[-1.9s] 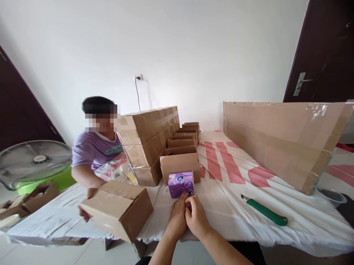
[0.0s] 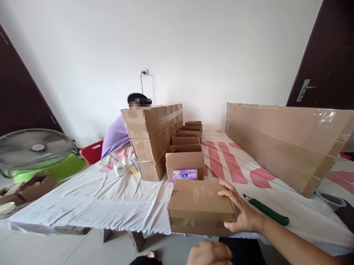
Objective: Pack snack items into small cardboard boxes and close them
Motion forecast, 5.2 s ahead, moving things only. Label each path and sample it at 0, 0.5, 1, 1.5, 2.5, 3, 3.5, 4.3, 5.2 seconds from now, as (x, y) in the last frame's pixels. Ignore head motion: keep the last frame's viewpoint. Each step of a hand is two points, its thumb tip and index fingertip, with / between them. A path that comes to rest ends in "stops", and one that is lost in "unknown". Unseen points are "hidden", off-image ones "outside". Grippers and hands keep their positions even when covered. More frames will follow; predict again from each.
small cardboard box with notched flaps: (201, 207) (208, 210) (208, 209) (209, 211) (209, 209) stops
green utility knife: (267, 211) (267, 211) (256, 200) (209, 179) (212, 189) (252, 195) (258, 208) (271, 205) (271, 205)
left hand: (220, 264)/(229, 259) (181, 206)/(186, 200) stops
right hand: (229, 224)/(219, 197) (239, 221)/(230, 188) (255, 200)/(249, 194) (206, 185)/(194, 184) (213, 190)/(211, 194) (251, 196)/(242, 194) (259, 211)/(250, 204) (203, 196)/(201, 189) (203, 185)/(201, 190)

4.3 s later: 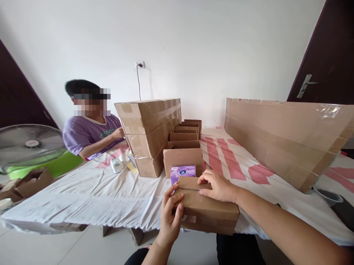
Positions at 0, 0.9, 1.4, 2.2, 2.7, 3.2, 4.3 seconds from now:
right hand: (201, 193)/(200, 186) (201, 182)/(199, 187) (207, 184)/(203, 187) (199, 196)/(197, 190) (203, 195)/(202, 199) (202, 196)/(201, 193) (204, 196)/(202, 196)

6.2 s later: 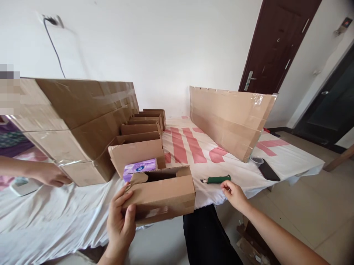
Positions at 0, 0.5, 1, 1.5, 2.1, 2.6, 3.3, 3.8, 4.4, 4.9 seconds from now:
small cardboard box with notched flaps: (160, 194) (160, 194) (161, 194) (161, 195) (161, 195) (161, 195) (161, 195) (160, 197) (169, 201) (176, 204)
white and yellow snack packet: hidden hidden hidden hidden hidden hidden hidden hidden (171, 210) (183, 203)
left hand: (132, 202)/(133, 191) (132, 203)/(133, 192) (133, 203)/(133, 192) (133, 203)/(133, 192) (133, 203)/(133, 192) (133, 203)/(133, 191) (133, 203)/(131, 191) (133, 208)/(137, 204) (141, 244)/(137, 195) (156, 249)/(138, 185)
right hand: (224, 189)/(222, 189) (227, 191)/(224, 193) (226, 193)/(225, 196) (228, 189)/(226, 193) (228, 193)/(229, 196) (231, 195)/(224, 194) (212, 181)/(208, 176) (207, 179)/(196, 178) (181, 208)/(171, 197) (196, 200)/(184, 200)

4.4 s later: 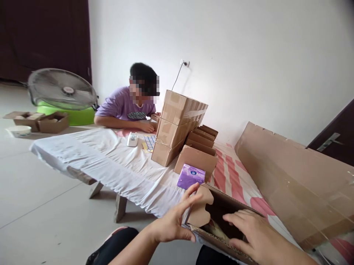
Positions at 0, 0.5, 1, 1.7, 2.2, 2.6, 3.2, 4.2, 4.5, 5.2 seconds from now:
small cardboard box with notched flaps: (224, 223) (229, 231) (231, 232) (229, 223) (203, 195) (212, 200) stops
white and yellow snack packet: (218, 232) (226, 234) (232, 229) (238, 216) (286, 191) (261, 208) (223, 150) (187, 214) (187, 214) (189, 208)
left hand: (196, 242)/(202, 196) (196, 260)/(195, 186) (200, 262)/(201, 191) (195, 241)/(195, 186) (184, 204)/(179, 173) (178, 192)/(175, 167) (224, 147)/(212, 145) (180, 217)/(174, 204) (179, 214)/(174, 204) (186, 204)/(181, 196)
right hand: (229, 239)/(221, 220) (242, 244)/(227, 232) (241, 228)/(239, 235) (263, 219)/(256, 212) (316, 203)/(306, 206) (293, 205)/(283, 203) (245, 157)/(245, 145) (201, 228)/(202, 213) (202, 230)/(202, 212) (196, 226)/(202, 211)

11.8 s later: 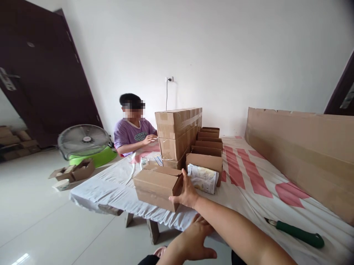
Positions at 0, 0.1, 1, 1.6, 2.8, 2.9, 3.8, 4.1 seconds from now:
green utility knife: (296, 233) (296, 233) (289, 229) (247, 186) (260, 196) (276, 198) (290, 235) (290, 235)
small taped cardboard box: (158, 187) (165, 192) (230, 215) (230, 216) (231, 217) (232, 217) (231, 216) (232, 218)
left hand: (218, 254)/(222, 232) (221, 264)/(224, 235) (209, 209)/(210, 200) (209, 206)/(204, 190) (208, 206)/(203, 189) (209, 206)/(202, 187) (209, 206)/(202, 185) (211, 208)/(210, 194)
right hand: (170, 201)/(182, 168) (183, 207)/(191, 171) (287, 234)/(277, 222) (251, 187)/(239, 178) (265, 201)/(249, 198) (279, 205)/(269, 204) (238, 191)/(233, 191) (226, 195)/(219, 189)

